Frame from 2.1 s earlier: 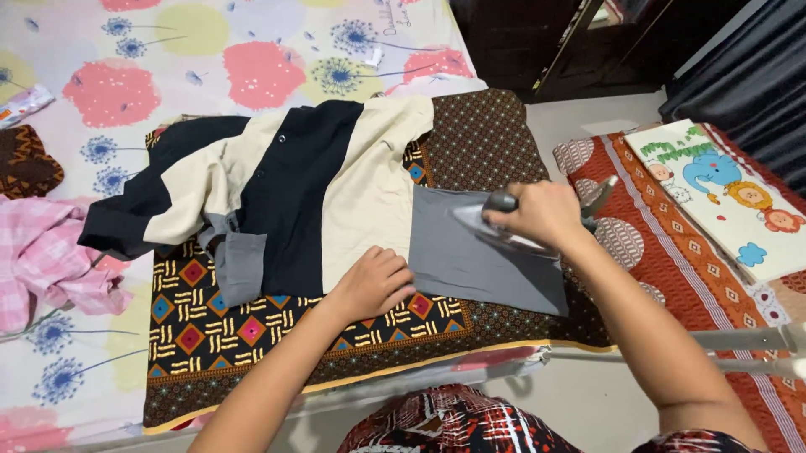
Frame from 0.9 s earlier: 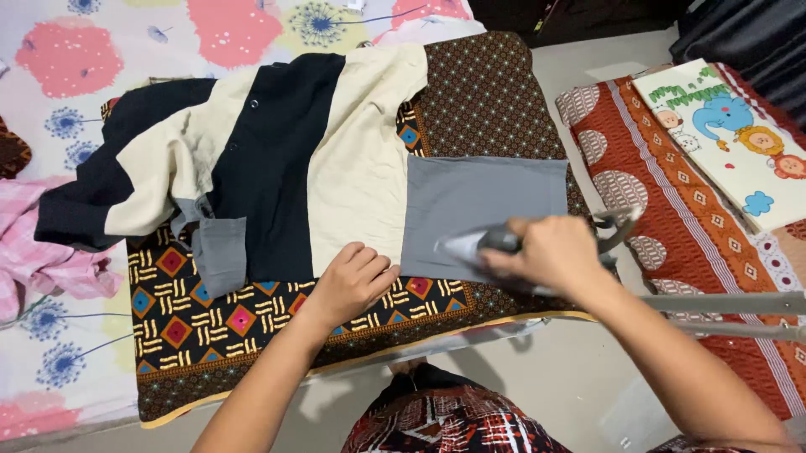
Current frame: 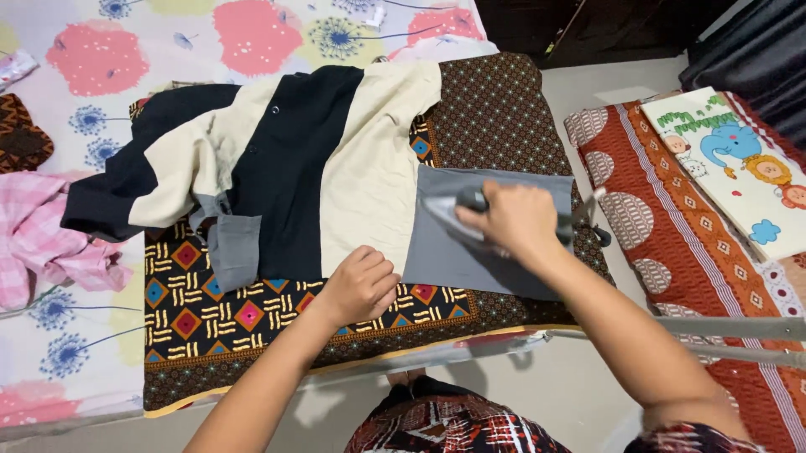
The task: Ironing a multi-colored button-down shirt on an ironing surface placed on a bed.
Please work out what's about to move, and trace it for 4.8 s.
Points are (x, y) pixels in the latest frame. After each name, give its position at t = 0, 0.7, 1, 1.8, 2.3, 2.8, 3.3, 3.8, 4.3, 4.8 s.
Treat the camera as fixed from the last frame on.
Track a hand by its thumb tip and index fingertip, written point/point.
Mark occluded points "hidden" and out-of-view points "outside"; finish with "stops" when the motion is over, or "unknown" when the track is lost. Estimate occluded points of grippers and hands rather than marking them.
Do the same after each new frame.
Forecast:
gray and silver clothes iron: (487, 215) (488, 222) (482, 199) (486, 194) (518, 261) (528, 251) (534, 201) (478, 232) (475, 228) (471, 185)
left hand: (391, 289)/(391, 282) (387, 292)/(387, 286) (387, 287)/(386, 285) (388, 289)/(390, 285) (391, 287)/(391, 282) (391, 288)/(393, 282) (392, 287)/(391, 282) (388, 278)/(383, 277) (376, 225)/(366, 236) (366, 207)/(362, 175)
right hand: (456, 213)/(493, 207) (456, 219)/(492, 213) (455, 193)/(487, 188) (457, 181)/(490, 178) (490, 259)/(527, 250) (501, 247)/(537, 239) (505, 190)/(537, 182) (447, 231)/(483, 218) (448, 230)/(478, 212) (445, 184)/(476, 174)

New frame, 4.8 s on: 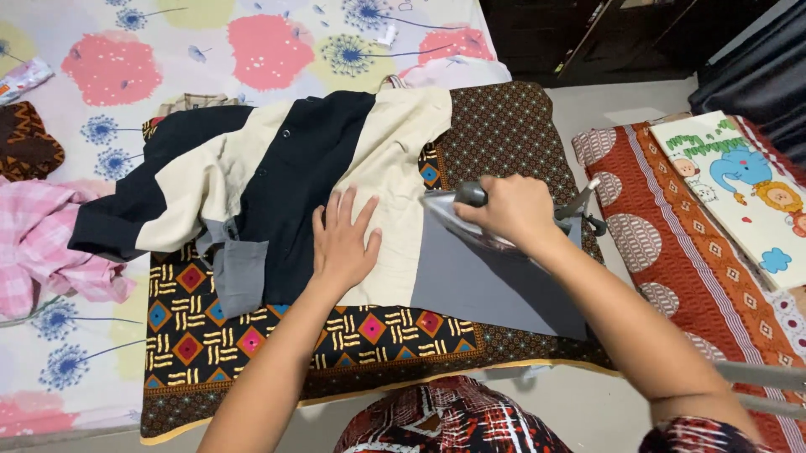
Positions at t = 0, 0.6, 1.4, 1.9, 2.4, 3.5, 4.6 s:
gray and silver clothes iron: (484, 214) (487, 212) (484, 222) (493, 291) (496, 283) (499, 248) (540, 284)
right hand: (457, 213)/(489, 203) (456, 205)/(492, 198) (454, 215)/(490, 208) (474, 295)/(505, 276) (478, 290)/(508, 264) (469, 247)/(504, 237) (515, 278)/(554, 271)

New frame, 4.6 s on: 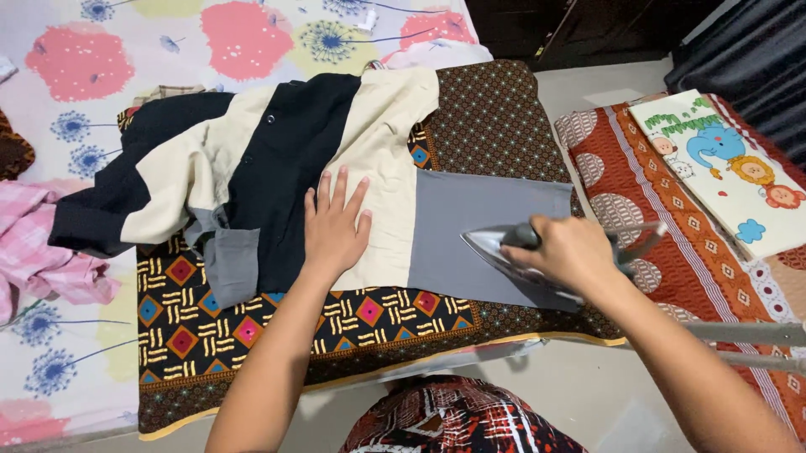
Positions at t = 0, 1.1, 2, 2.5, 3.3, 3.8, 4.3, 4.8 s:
gray and silver clothes iron: (530, 255) (536, 276) (519, 291) (499, 278) (469, 275) (479, 236) (482, 206) (483, 221)
right hand: (505, 251)/(542, 243) (510, 282)/(547, 271) (494, 304)/(522, 278) (476, 293)/(505, 268) (481, 284)/(472, 256) (446, 232)/(483, 221) (451, 189)/(487, 182) (454, 214)/(490, 206)

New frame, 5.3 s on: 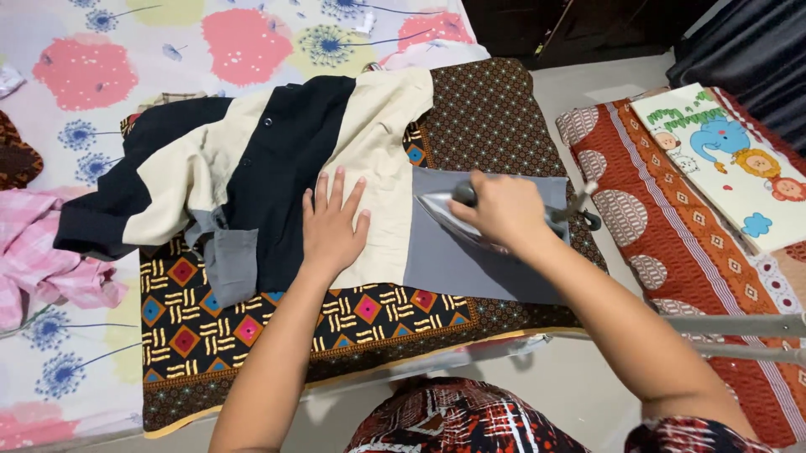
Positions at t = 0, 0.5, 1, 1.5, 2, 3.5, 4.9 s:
gray and silver clothes iron: (479, 214) (475, 200) (506, 197) (528, 214) (468, 193) (490, 278) (531, 219)
right hand: (449, 202)/(483, 196) (446, 188)/(479, 183) (475, 186)/(512, 184) (501, 210)/(534, 198) (441, 186)/(473, 180) (462, 293)/(490, 268) (500, 201)/(536, 196)

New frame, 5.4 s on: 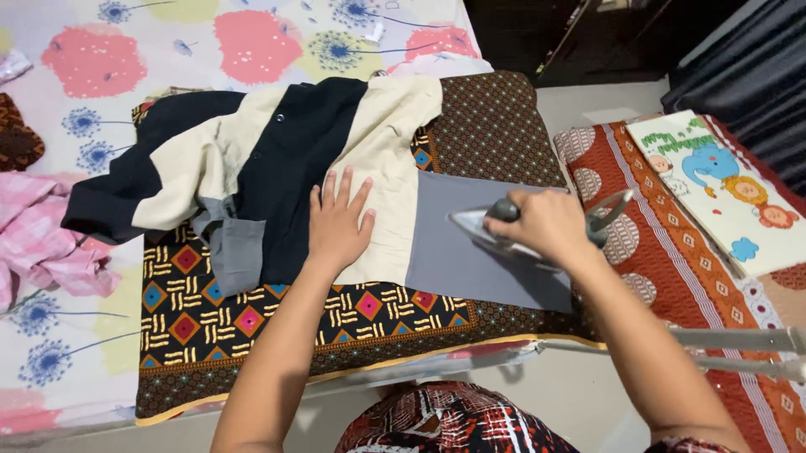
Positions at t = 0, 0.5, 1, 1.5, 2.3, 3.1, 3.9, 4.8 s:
gray and silver clothes iron: (516, 232) (428, 205) (416, 246) (349, 254) (322, 253) (300, 255) (293, 255) (284, 252)
left hand: (370, 211)/(369, 178) (331, 211)/(327, 181) (300, 248)/(305, 230) (224, 269)/(240, 241) (203, 264)/(203, 260) (194, 264)/(193, 265) (196, 263)/(198, 267) (180, 263)/(187, 259)
right hand: (486, 221)/(515, 212) (398, 192)/(426, 179) (388, 248)/(415, 229) (320, 255)/(349, 233) (291, 257)/(318, 234) (269, 262)/(299, 236) (262, 264)/(291, 236) (253, 261)/(282, 234)

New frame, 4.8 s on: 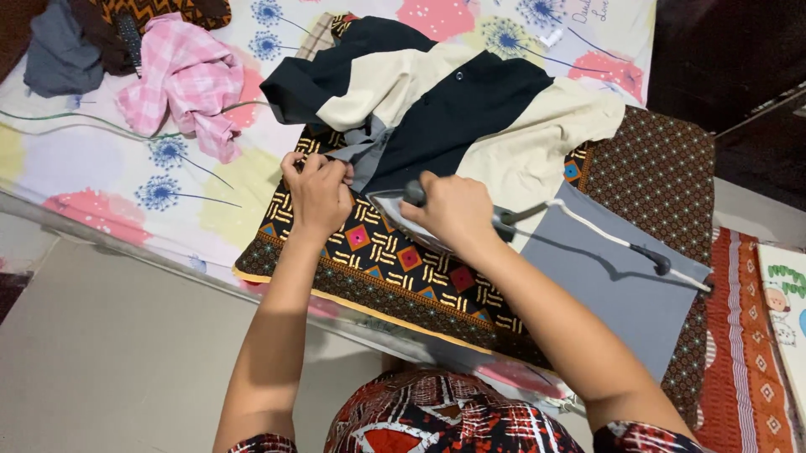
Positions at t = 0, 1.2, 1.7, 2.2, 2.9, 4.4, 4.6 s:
gray and silver clothes iron: (428, 214) (451, 230) (436, 209) (487, 249) (481, 238) (482, 218) (452, 199)
left hand: (338, 180)/(345, 179) (334, 178)/(342, 180) (357, 184)/(349, 179) (364, 179)/(350, 178) stops
right hand: (400, 208)/(434, 197) (422, 224)/(453, 210) (409, 199)/(443, 189) (459, 236)/(490, 228) (454, 224)/(489, 218) (454, 204)/(488, 202) (428, 186)/(458, 179)

